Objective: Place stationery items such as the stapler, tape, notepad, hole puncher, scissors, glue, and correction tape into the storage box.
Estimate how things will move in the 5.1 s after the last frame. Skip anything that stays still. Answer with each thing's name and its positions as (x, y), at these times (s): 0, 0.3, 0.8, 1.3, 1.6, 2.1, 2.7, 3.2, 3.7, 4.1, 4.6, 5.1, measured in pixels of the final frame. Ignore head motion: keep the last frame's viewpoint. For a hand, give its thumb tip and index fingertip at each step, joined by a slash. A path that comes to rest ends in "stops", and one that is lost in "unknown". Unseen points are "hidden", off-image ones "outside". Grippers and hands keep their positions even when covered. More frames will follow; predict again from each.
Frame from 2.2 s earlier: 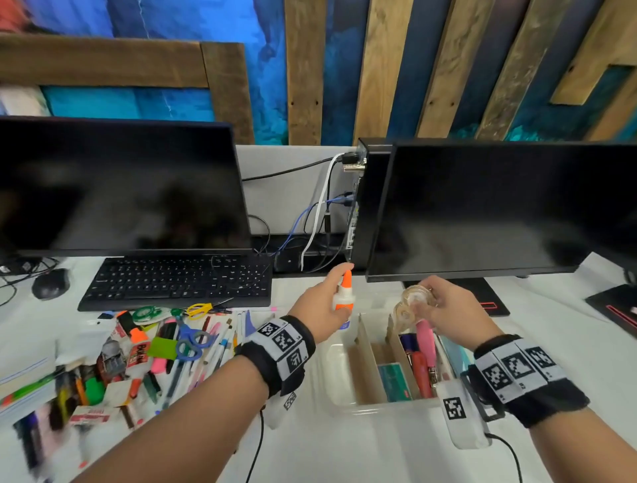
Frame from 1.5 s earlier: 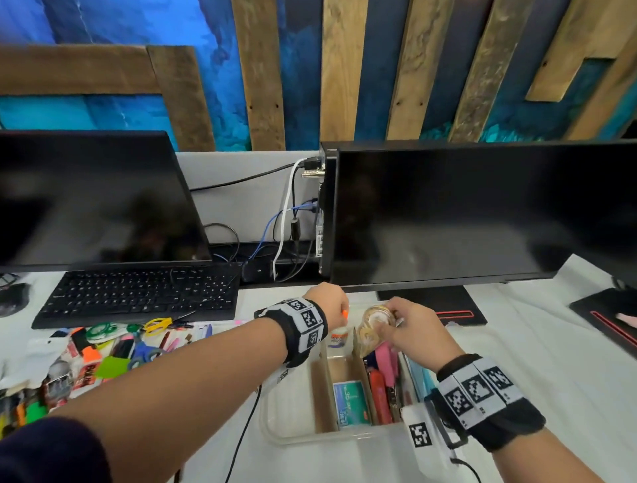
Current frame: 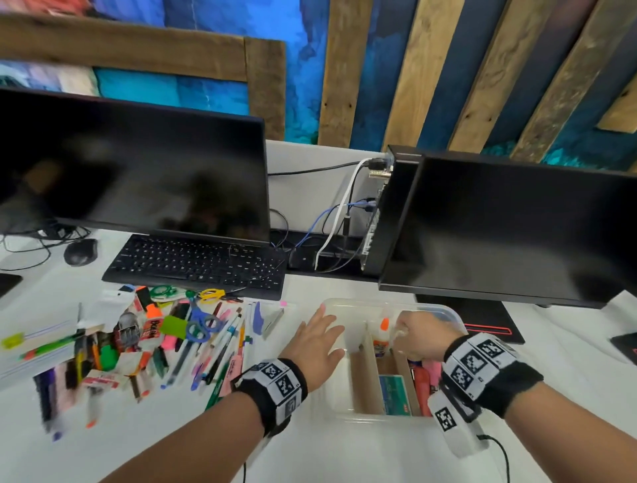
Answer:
clear tape roll: (398, 336) (389, 358) (381, 355) stops
small glue bottle with red label: (151, 328) (151, 328) (151, 328) (151, 328) (151, 328) (151, 328) (150, 330) (156, 331) (190, 325) (220, 309) (286, 297) (382, 326)
green correction tape dispenser: (164, 293) (164, 293) (164, 293) (164, 293) (164, 293) (164, 293) (164, 293) (164, 293) (172, 289) (179, 287) (221, 272) (306, 292)
left hand: (341, 345)/(343, 322) (340, 347)/(344, 322) (337, 345)/(344, 319) (310, 329)/(310, 311) (246, 348)/(250, 333) (133, 371)/(135, 351) (105, 386)/(116, 365) (130, 315)/(137, 308) (174, 304)/(185, 281) (171, 307)/(172, 285) (226, 296)/(215, 271) (306, 289)/(305, 288)
right hand: (396, 335)/(397, 337) (391, 347)/(391, 348) (394, 335)/(384, 330) (352, 317)/(348, 313) (292, 318)/(293, 313) (199, 349)/(198, 353) (141, 345)/(150, 365) (161, 343)/(170, 357) (206, 336)/(209, 335) (235, 322)/(241, 323) (312, 298)/(313, 302) (412, 310)/(402, 318)

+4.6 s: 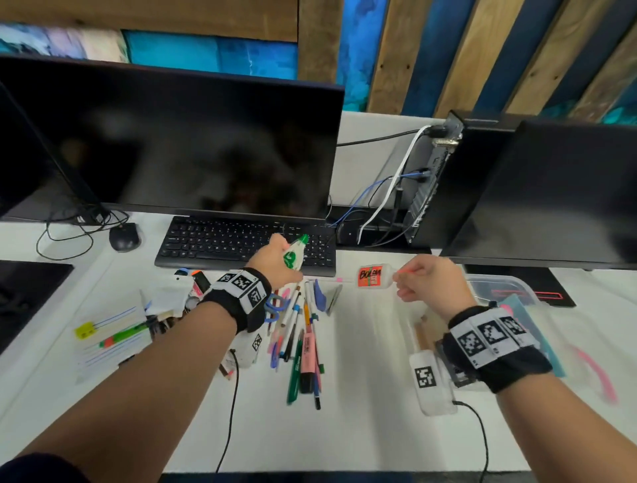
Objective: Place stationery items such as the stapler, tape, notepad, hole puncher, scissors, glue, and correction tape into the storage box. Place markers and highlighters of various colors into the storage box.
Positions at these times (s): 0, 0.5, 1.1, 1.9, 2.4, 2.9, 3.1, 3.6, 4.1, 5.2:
small glue bottle with red label: (371, 276) (469, 299) (462, 329) stops
green correction tape dispenser: (295, 253) (390, 270) (434, 307) (469, 312) (479, 313) hidden hidden hidden (471, 319) (471, 319)
pastel pink highlighter with black cap: (308, 361) (308, 361) (308, 361) (308, 361) (308, 361) (308, 361) (308, 361) (308, 361) hidden (313, 347)
left hand: (300, 276)/(286, 252) (390, 267)/(384, 266) (439, 303)/(429, 295) (461, 309)/(454, 295) (432, 320)/(424, 297) (429, 320)/(423, 295) (429, 320)/(423, 295) (401, 306)/(400, 296) (307, 351)/(307, 337) (319, 361)/(304, 365)
right hand: (397, 276)/(399, 280) (498, 283)/(491, 292) (466, 314)/(464, 310) (487, 289)/(481, 290) (488, 292)/(489, 292) (479, 301)/(472, 303) (477, 308)/(471, 304) (443, 296)/(439, 295) (356, 315)/(353, 304) (321, 306)/(335, 308)

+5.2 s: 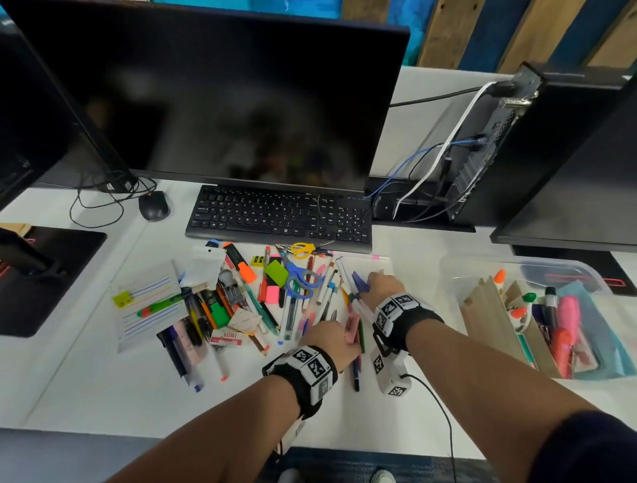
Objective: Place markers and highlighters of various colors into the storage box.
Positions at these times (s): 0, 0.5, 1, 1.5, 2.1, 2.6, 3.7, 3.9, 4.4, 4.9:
pastel pink highlighter with black cap: (351, 328) (375, 305) (462, 285) (460, 317) (459, 348) (446, 334) stops
periwinkle blue stapler: (360, 283) (386, 243) (539, 252) (613, 271) (567, 269) (552, 274) (551, 281) (554, 284) (548, 293) (542, 296)
left hand: (357, 342)/(340, 344) (387, 313)/(372, 304) (480, 289)/(460, 280) (494, 308)/(496, 281) (484, 315)/(474, 312) (462, 327)/(464, 326) (485, 303)/(476, 279) (485, 303)/(477, 278) (484, 302)/(476, 275) (485, 298)/(474, 270)
right hand: (357, 284)/(372, 286) (385, 260)/(390, 259) (528, 243)/(540, 258) (597, 268)/(607, 272) (560, 274)/(564, 271) (554, 276)/(548, 274) (558, 279)/(546, 271) (561, 281)/(550, 274) (554, 287)/(541, 272) (553, 285)/(535, 268)

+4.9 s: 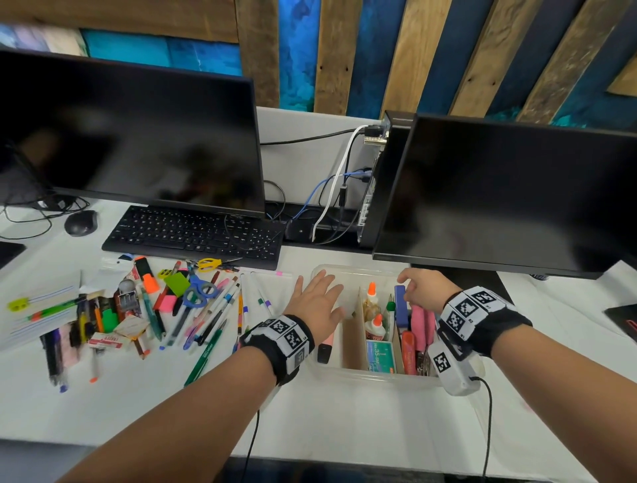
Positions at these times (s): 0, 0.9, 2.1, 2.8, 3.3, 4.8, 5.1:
blue-handled scissors: (199, 291) (199, 291) (192, 290) (187, 299) (186, 301) (228, 291) (267, 295)
white notepad with colored lines: (43, 310) (43, 310) (51, 299) (54, 309) (53, 303) (80, 245) (155, 255)
small yellow-green sharpener: (18, 304) (18, 304) (18, 304) (26, 308) (68, 290) hidden (92, 269)
left hand: (342, 303)/(342, 280) (201, 324)/(204, 309) (41, 317)/(28, 317) (54, 334)/(12, 332) (24, 315)/(19, 318) (54, 260)/(43, 256) (126, 267)/(115, 254)
right hand: (408, 294)/(399, 280) (250, 295)/(255, 289) (197, 310)/(201, 299) (189, 312)/(196, 299) (190, 313)/(194, 303) (236, 312)/(238, 288) (271, 319)/(275, 290)

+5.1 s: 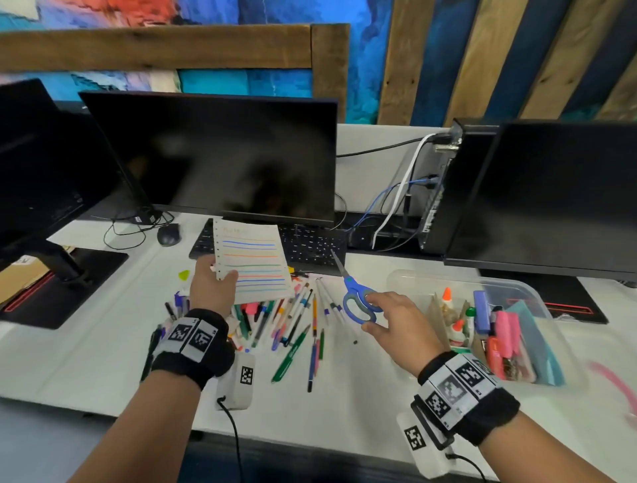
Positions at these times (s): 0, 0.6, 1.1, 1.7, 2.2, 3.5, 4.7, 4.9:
blue-handled scissors: (357, 298) (491, 317) (522, 343) (515, 348) (528, 365) stops
white notepad with colored lines: (253, 261) (373, 274) (437, 289) (464, 289) (495, 283) (629, 295) (597, 305) (595, 309)
left hand: (231, 271)/(221, 260) (354, 284)/(343, 259) (417, 299)/(407, 267) (443, 297)/(437, 255) (463, 294)/(479, 270) (552, 355)/(555, 340) (545, 353)/(540, 337) (543, 358)/(539, 339)
right hand: (362, 320)/(362, 293) (500, 343)/(498, 324) (522, 368)/(529, 352) (503, 358)/(514, 357) (543, 330)/(545, 341) outside (626, 310)/(615, 290) (624, 315)/(612, 297)

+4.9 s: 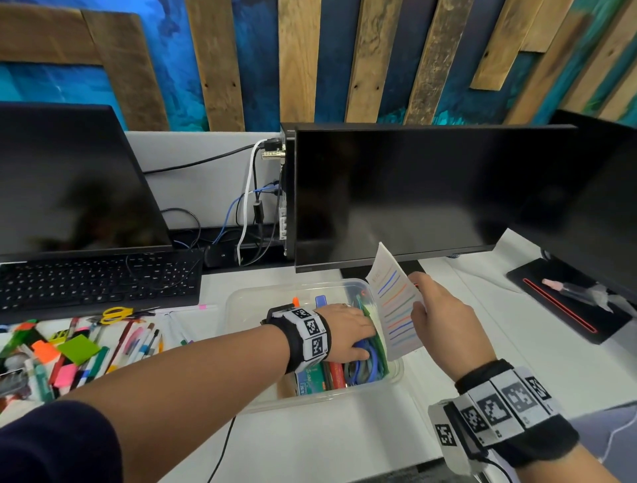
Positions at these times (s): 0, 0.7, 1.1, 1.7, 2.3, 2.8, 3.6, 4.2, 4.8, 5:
white notepad with colored lines: (396, 301) (399, 302) (394, 301) (389, 303) (370, 319) (370, 335) (374, 334) hidden hidden hidden
left hand: (373, 352)/(373, 332) (367, 359)/(380, 331) (370, 356)/(375, 332) (364, 348)/(370, 328) (353, 351)/(365, 329) (350, 355)/(364, 328) (347, 357)/(362, 324) (273, 331)/(276, 305) (86, 390)/(95, 364) (62, 417)/(71, 392)
right hand: (415, 302)/(407, 286) (418, 303)/(410, 286) (410, 302)/(404, 284) (407, 304)/(401, 289) (381, 318)/(379, 317) (375, 320)/(376, 335) (374, 332)/(365, 310) (335, 311)/(334, 299) (156, 359)/(166, 343) (143, 381)/(156, 365)

